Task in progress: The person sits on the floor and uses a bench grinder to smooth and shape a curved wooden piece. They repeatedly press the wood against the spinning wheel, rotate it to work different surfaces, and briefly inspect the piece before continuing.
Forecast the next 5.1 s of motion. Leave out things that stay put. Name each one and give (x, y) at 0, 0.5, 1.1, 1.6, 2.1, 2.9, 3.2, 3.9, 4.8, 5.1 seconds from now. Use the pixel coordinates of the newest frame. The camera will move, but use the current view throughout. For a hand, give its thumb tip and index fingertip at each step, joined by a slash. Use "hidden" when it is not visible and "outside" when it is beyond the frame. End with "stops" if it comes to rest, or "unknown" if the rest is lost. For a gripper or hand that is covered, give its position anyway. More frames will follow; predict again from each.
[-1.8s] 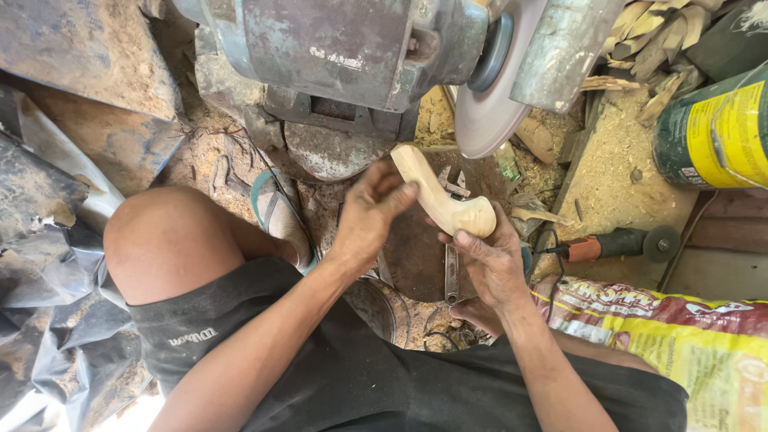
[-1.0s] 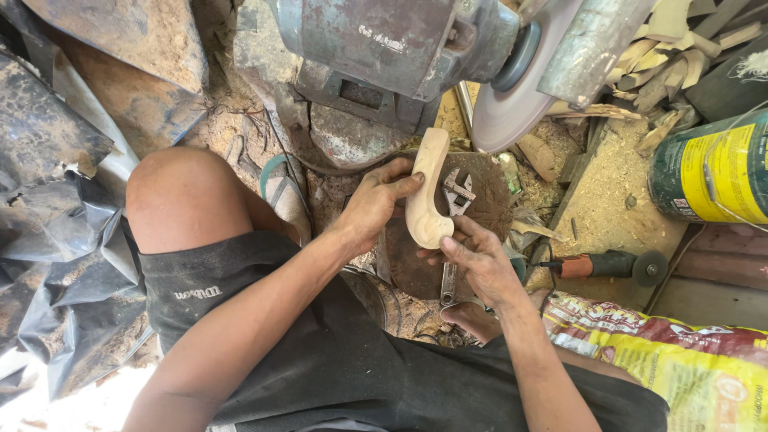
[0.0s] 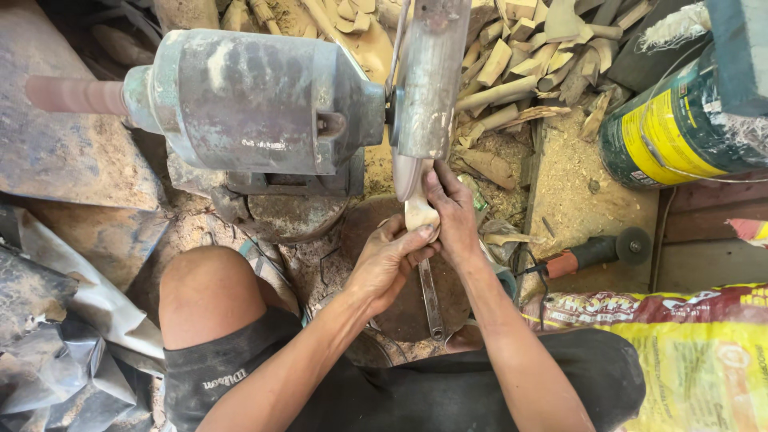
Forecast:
curved pale wooden handle: (419, 206) (415, 201) (419, 201) (407, 217) (432, 243) (439, 235) (448, 239) (447, 227) (415, 216) (418, 212)
left hand: (428, 229)/(430, 217) (421, 220)/(419, 206) (421, 215)/(420, 202) (412, 236)/(420, 233) (427, 281)/(437, 261) (435, 292)/(422, 251) (437, 290)/(428, 259) (435, 278)/(420, 242) (416, 253)/(418, 233) (425, 235)/(417, 218)
right hand: (430, 171)/(423, 153) (424, 162)/(410, 169) (425, 164)/(415, 168) (413, 186)/(412, 168) (450, 230)/(435, 210) (458, 228)/(452, 198) (471, 227)/(447, 199) (469, 193)/(453, 172) (430, 163)/(419, 155) (438, 144)/(422, 141)

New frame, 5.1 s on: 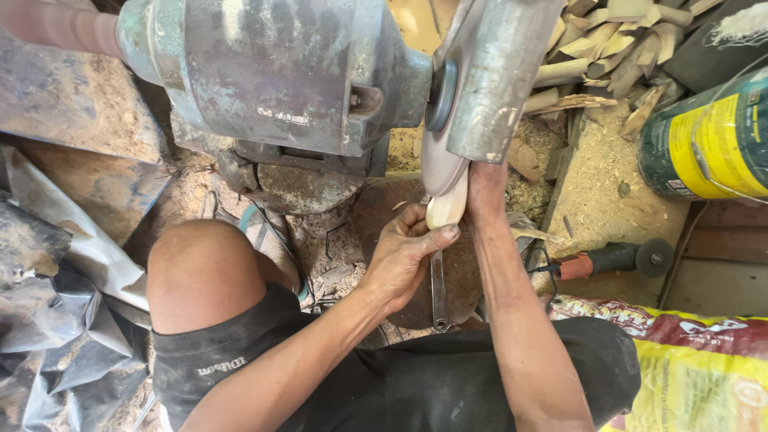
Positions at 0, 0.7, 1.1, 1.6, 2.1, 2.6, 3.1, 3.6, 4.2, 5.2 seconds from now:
curved pale wooden handle: (448, 204) (491, 185) (452, 256) (443, 284) (438, 284) (445, 261) (439, 236) (451, 215) (454, 206) (445, 218)
left hand: (454, 232)/(445, 210) (446, 231)/(441, 201) (434, 264)/(432, 229) (438, 293)/(440, 258) (430, 276)/(443, 258) (448, 289)/(443, 251) (444, 264)/(420, 216) (451, 238)/(439, 201) (461, 224)/(446, 193) (447, 222)/(451, 206)
right hand: (480, 130)/(461, 124) (537, 160)/(530, 134) (488, 295)/(503, 266) (481, 288)/(461, 272) (476, 279)/(455, 248) (465, 273)/(465, 216) (454, 258)/(459, 215) (461, 225)/(470, 185) (460, 205)/(464, 167) (464, 193)/(466, 174)

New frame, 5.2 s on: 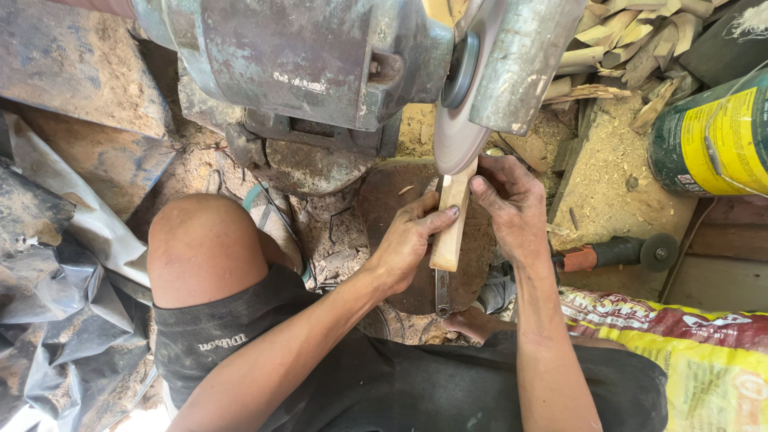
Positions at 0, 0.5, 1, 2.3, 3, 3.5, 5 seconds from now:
curved pale wooden handle: (452, 206) (442, 203) (454, 202) (434, 203) (442, 202) (432, 198) (430, 257)
left hand: (454, 210)/(458, 195) (443, 199)/(448, 195) (457, 208)/(435, 187) (433, 193)/(444, 195) (439, 206)/(436, 203) (433, 188)/(439, 189) (403, 259)/(426, 230)
right hand: (473, 181)/(476, 162) (469, 180)/(477, 168) (480, 184)/(483, 153) (470, 176)/(482, 157) (474, 181)/(472, 153) (475, 172)/(477, 157) (450, 265)/(433, 249)

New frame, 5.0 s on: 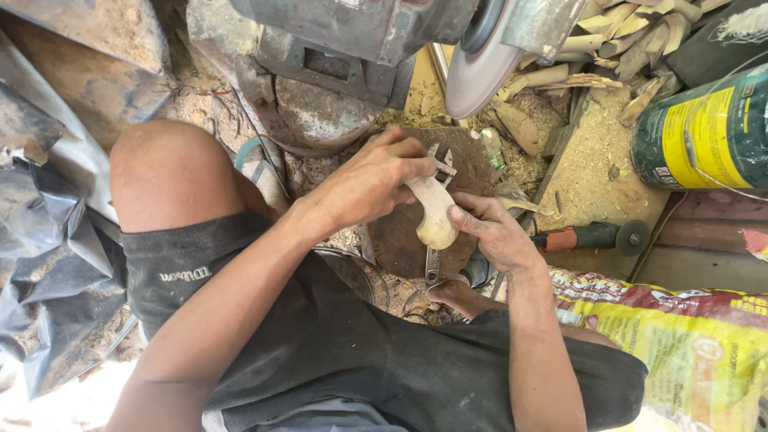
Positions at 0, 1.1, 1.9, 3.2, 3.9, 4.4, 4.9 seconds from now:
curved pale wooden handle: (433, 204) (406, 164) (419, 183) (462, 156) (447, 138) (449, 136) (458, 144)
left hand: (407, 202)/(433, 172) (380, 120)/(380, 101) (385, 144)/(409, 141) (419, 177)/(421, 138) (393, 147)/(409, 121) (401, 153)/(407, 123) (439, 181)/(428, 154)
right hand: (452, 213)/(434, 202) (422, 239)/(403, 207) (433, 245)/(429, 194) (522, 158)/(515, 127) (501, 142)/(499, 113) (501, 138)/(497, 115) (496, 132)/(491, 107)

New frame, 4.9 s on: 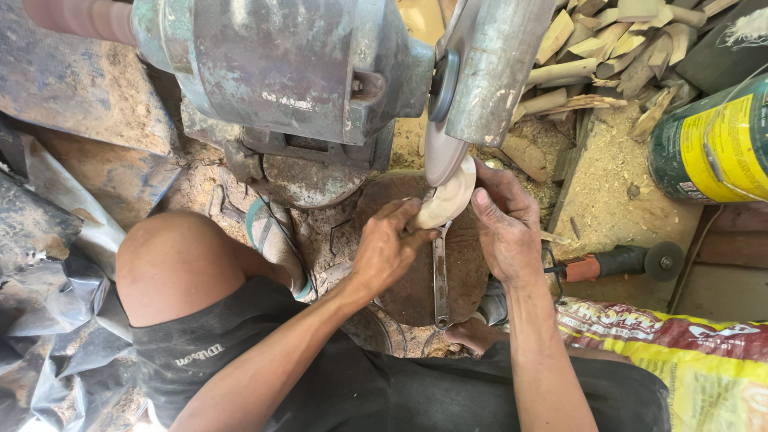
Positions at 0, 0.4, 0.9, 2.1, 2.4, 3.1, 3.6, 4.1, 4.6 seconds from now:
curved pale wooden handle: (445, 200) (452, 198) (453, 202) (460, 215) (463, 216) (467, 217) (459, 209) (458, 202) (457, 195)
left hand: (432, 235)/(420, 205) (454, 247)/(445, 223) (459, 253)/(449, 226) (467, 243)/(475, 240) (466, 234)/(478, 236) (476, 285)/(474, 252) (468, 258)/(473, 236) (465, 245)/(474, 213) (459, 212)/(470, 197)
right hand: (478, 194)/(473, 165) (475, 190)/(468, 163) (473, 187)/(469, 160) (473, 175)/(470, 157) (474, 170)/(471, 154) (483, 225)/(481, 159) (469, 183)/(469, 145) (479, 157)/(478, 139) (488, 125)/(476, 129)

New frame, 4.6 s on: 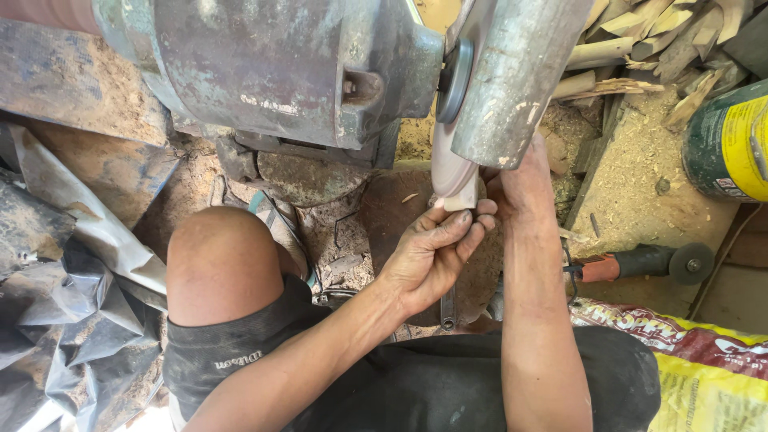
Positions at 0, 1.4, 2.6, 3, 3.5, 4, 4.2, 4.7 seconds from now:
curved pale wooden handle: (462, 196) (418, 272) (419, 269) (429, 262) (435, 262) (429, 252) (438, 257) (460, 260)
left hand: (463, 216)/(475, 199) (401, 245)/(415, 239) (405, 253)/(417, 232) (416, 259)/(423, 241) (421, 259)/(432, 236) (417, 257)/(414, 223) (420, 265)/(418, 226) (422, 271)/(427, 253)
right hand: (499, 119)/(486, 122) (449, 329)/(436, 292) (447, 309)/(430, 282) (463, 293)/(446, 272) (478, 266)/(458, 259) (484, 275)/(480, 244) (505, 266)/(497, 237) (532, 254)/(519, 226)

